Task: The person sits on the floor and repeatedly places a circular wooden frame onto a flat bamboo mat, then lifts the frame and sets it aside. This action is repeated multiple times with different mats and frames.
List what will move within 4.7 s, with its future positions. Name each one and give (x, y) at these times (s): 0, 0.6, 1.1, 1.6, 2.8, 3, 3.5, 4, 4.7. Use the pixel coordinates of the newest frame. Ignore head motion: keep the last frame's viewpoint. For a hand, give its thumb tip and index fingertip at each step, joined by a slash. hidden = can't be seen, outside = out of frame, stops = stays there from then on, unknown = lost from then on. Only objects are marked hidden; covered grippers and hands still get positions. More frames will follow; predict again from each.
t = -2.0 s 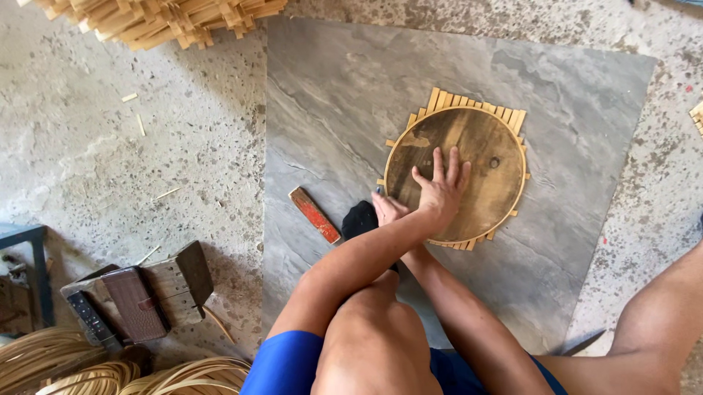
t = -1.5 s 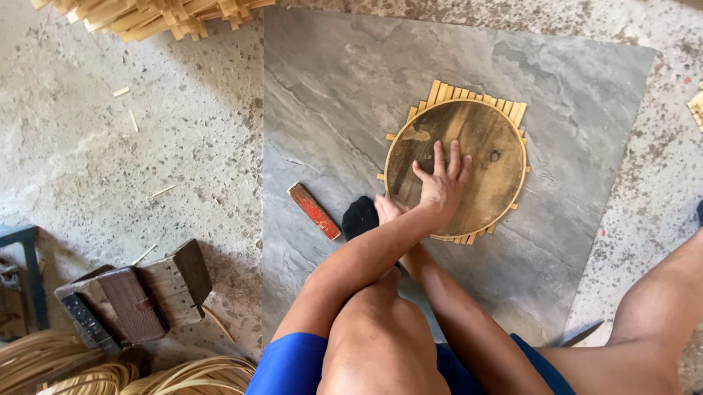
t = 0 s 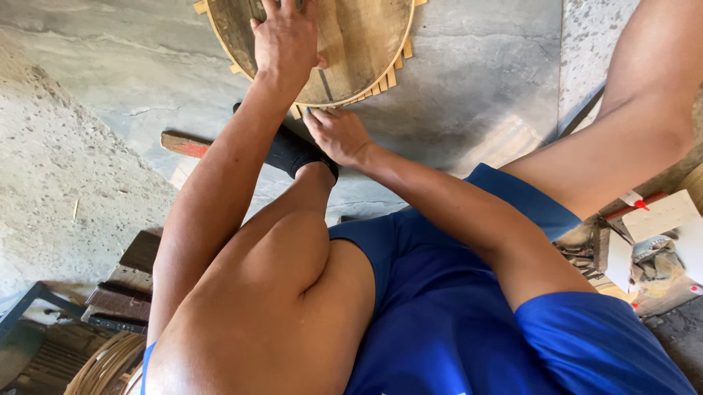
round wooden frame with bamboo rim: (311, 22) (306, 10) outside (142, 166) stops
flat bamboo slat mat: (379, 86) (379, 86) (379, 86) (379, 86) (321, 17) (323, 28) (304, 40) (333, 31) (323, 14)
small marking pen: (306, 112) (372, 97) (400, 47) outside (417, 37) (417, 31) (477, 19) (268, 26) (264, 10)
left hand: (322, 65)/outside (324, 71)/outside (327, 66)/outside (269, 41)/(227, 5) (258, 59)/(249, 53) (263, 63)/(265, 63) (259, 77)/(262, 80) (295, 68)/(296, 70) (295, 62)/(296, 64)
right hand: (313, 127)/(310, 119) (384, 114)/(375, 103) (429, 29)/(425, 34) outside (422, 41)/(416, 33) (428, 30)/(420, 29) (484, 24)/(490, 15) (271, 32)/(269, 24) (265, 16)/(266, 11)

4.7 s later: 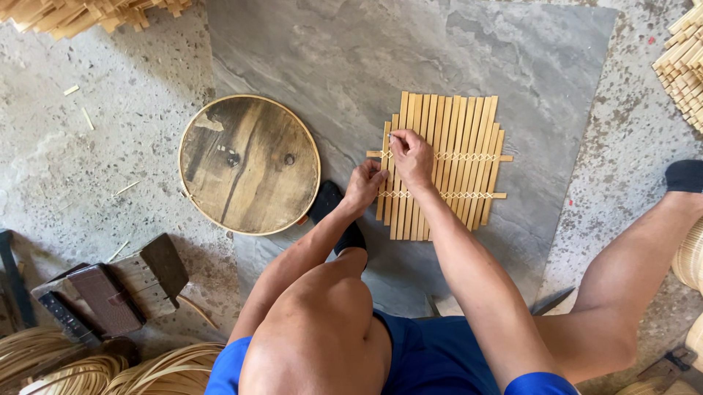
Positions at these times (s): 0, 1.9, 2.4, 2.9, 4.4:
flat bamboo slat mat: (442, 166) outside hidden hidden hidden
flat bamboo slat mat: (690, 49) (690, 49) (690, 49) (690, 49) (436, 165)
small marking pen: (392, 135) hidden (439, 219) (481, 233) (484, 191)
left hand: (386, 171)/(385, 172) outside unknown
right hand: (391, 138)/(392, 136) (456, 188)/(448, 186) (451, 207)/(444, 204) (488, 243)/(479, 232) (499, 193)/(484, 189)

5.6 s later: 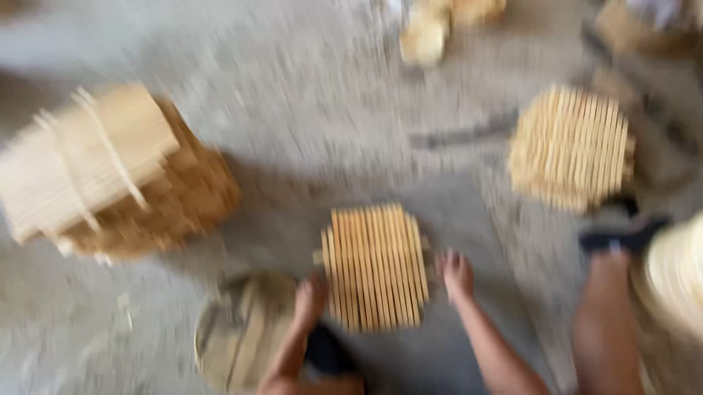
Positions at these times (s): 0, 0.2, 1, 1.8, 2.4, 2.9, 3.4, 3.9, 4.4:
round wooden frame with bamboo rim: (250, 332) (250, 332) (250, 332) (260, 333) (295, 275) (373, 244) (374, 249) (380, 247) (380, 247)
flat bamboo slat mat: (373, 266) (378, 245) (362, 264) (418, 281) stops
small marking pen: (460, 253) (461, 252) (443, 255) (448, 313) (434, 293) (424, 270) (419, 265) (431, 268) (430, 269)
left hand: (326, 282)/(320, 277) (326, 271)/(320, 261) (326, 294)/(320, 285) (228, 386)/(235, 379) (273, 335)/(279, 326) (336, 297)/(337, 288) (343, 309)/(344, 303) (313, 306)/(315, 307) (316, 280)/(315, 280)
right hand: (450, 250)/(446, 261) (460, 250)/(454, 254) (444, 253)/(440, 255) (448, 306)/(444, 304) (443, 290)/(436, 289) (429, 265)/(421, 265) (423, 259)/(420, 256) (435, 263)/(431, 262) (436, 263)/(429, 268)

